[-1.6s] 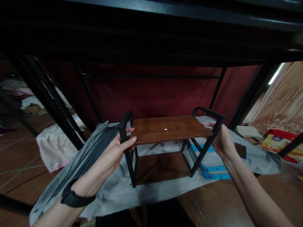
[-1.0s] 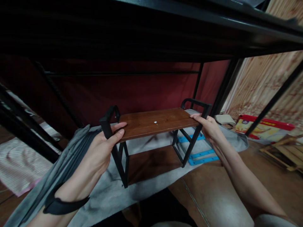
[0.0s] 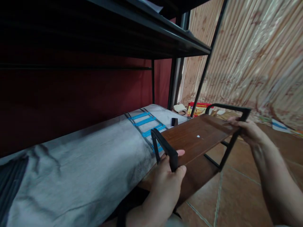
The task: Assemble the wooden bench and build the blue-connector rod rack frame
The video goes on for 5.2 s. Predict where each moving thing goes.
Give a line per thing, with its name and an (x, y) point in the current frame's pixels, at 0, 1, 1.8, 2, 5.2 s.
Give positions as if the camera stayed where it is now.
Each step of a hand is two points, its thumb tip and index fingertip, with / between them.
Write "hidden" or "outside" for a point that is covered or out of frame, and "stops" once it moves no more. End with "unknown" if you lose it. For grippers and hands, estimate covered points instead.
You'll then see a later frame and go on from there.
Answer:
wooden bench with black metal side frames: (196, 145) (185, 162) (183, 159) (184, 157) hidden
left hand: (184, 169)/(183, 153) (179, 186)/(182, 178) (177, 183)/(180, 173) (180, 179)/(181, 170) (162, 171)/(162, 171)
right hand: (230, 124)/(230, 121) (204, 149)/(202, 149) (199, 149)/(199, 149) (199, 147)/(199, 147) unknown

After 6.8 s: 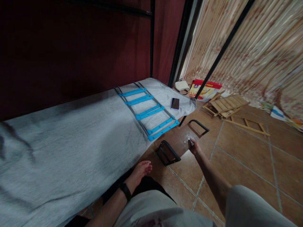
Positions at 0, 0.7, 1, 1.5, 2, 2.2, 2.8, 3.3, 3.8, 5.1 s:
left hand: (150, 165)/(150, 163) (161, 161)/(160, 159) (163, 159)/(163, 158) (161, 151)/(160, 149) (160, 144)/(160, 145) (158, 145)/(159, 147) (161, 147)/(160, 147) (171, 164)/(172, 166) (171, 164)/(172, 165) (173, 155)/(171, 154)
right hand: (189, 139)/(191, 141) (184, 144)/(186, 145) (183, 146)/(183, 145) (180, 149)/(181, 149) (176, 153)/(179, 153) (176, 155)/(178, 155) (176, 153)/(177, 155) (174, 155)/(175, 157) (175, 153)/(175, 157) (180, 155)/(174, 157)

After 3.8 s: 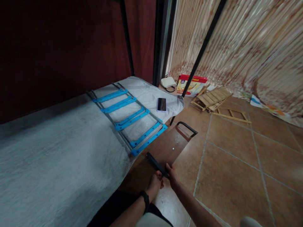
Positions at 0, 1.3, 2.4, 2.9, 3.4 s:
left hand: (163, 176)/(164, 177) (163, 168)/(161, 166) (161, 167)/(160, 168) stops
right hand: (166, 163)/(167, 166) (171, 164)/(166, 166) (191, 137)/(191, 135) (190, 135)/(191, 135) (190, 132)/(189, 134)

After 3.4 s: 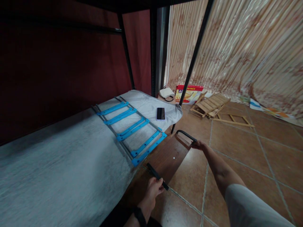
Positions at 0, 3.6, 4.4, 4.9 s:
right hand: (190, 140)/(191, 141) (166, 188)/(167, 193) (163, 185)/(164, 183) (161, 183)/(161, 186)

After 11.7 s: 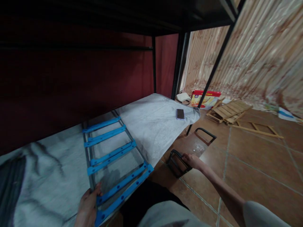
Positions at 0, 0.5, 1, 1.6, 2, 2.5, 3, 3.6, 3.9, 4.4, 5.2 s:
ladder-shaped rod frame with blue connectors: (111, 156) (121, 149) (138, 140) (118, 143) (89, 157) (94, 157) (92, 160) (98, 163) (98, 165) (97, 162) (95, 165)
ladder-shaped rod frame with blue connectors: (109, 151) (118, 144) (136, 136) (147, 126) (147, 123) (150, 123) (151, 125) (147, 126) stops
left hand: (103, 182)/(98, 192) (113, 169)/(111, 179) (129, 158)/(130, 162) (102, 164)/(102, 165) (67, 180)/(70, 182) (70, 185)/(77, 182) (66, 189)/(74, 187) (76, 193)/(85, 190) (77, 193)/(86, 191) (74, 191)/(82, 192) (75, 195)/(81, 199)

